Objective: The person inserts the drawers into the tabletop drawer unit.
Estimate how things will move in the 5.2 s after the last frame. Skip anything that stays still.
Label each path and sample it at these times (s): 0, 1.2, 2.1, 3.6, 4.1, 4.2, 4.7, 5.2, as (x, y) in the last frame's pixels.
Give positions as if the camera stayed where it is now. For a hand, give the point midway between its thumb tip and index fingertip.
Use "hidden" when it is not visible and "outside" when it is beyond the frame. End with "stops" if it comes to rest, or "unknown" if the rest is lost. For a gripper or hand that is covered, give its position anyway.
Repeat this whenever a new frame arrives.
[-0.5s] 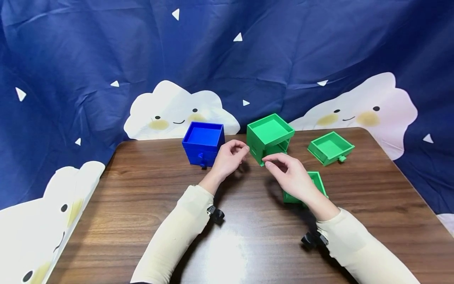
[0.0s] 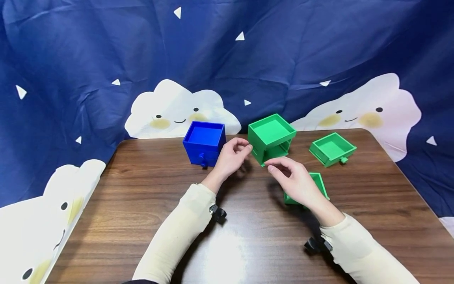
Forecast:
left hand: (256, 145) (262, 131) stops
right hand: (272, 165) (296, 175) (308, 189) (316, 203) (310, 208) stops

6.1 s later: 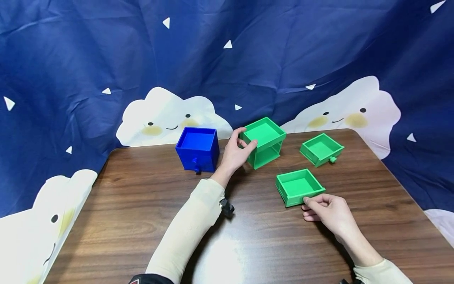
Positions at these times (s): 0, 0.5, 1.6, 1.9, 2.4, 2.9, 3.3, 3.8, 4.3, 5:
green plastic drawer: (299, 187) (300, 187) (292, 181) (289, 178) (285, 172) (281, 169) (277, 166) (275, 165) (273, 162) (270, 160)
right hand: (308, 201) (311, 201) (305, 194) (303, 191) (298, 184) (295, 180) (291, 178) (289, 176) (285, 172) (280, 166)

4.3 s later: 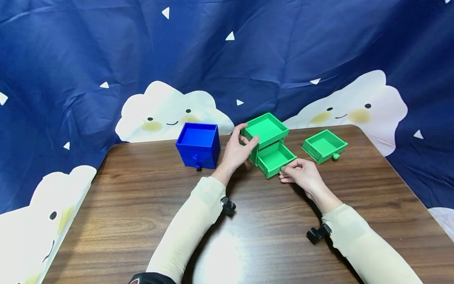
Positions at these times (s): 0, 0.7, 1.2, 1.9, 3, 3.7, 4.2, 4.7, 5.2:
right hand: (288, 169) (283, 163) (281, 160) (279, 158) (285, 159) (299, 161) (308, 164) (318, 163) (326, 165)

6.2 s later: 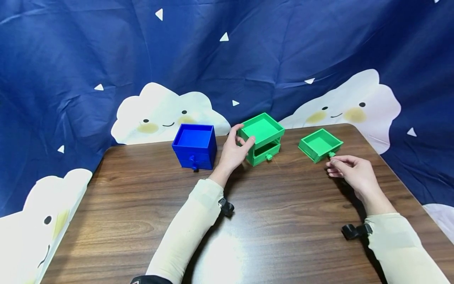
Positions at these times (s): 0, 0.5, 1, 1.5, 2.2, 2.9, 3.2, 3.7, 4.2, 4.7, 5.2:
green plastic drawer: (320, 144) (320, 144) (320, 144) (320, 144) (320, 144) (320, 146) (322, 147) (320, 150) (316, 152) (310, 152) (303, 153)
right hand: (335, 160) (341, 160) (343, 158) (340, 155) (334, 154) (332, 155) (334, 156) (334, 160) (331, 163) (325, 164) (317, 164)

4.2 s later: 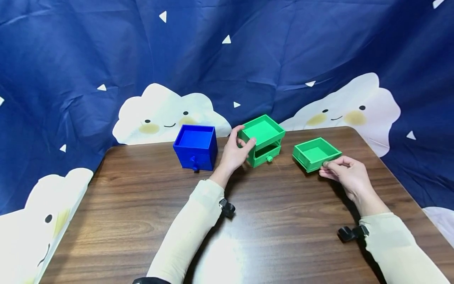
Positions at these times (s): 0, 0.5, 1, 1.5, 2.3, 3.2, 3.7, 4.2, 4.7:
green plastic drawer: (316, 154) (311, 154) (304, 155) (296, 155) (283, 156) (278, 156) (277, 155) stops
right hand: (331, 165) (326, 166) (317, 166) (309, 167) (297, 168) (292, 167) (291, 167) (289, 165) (287, 163)

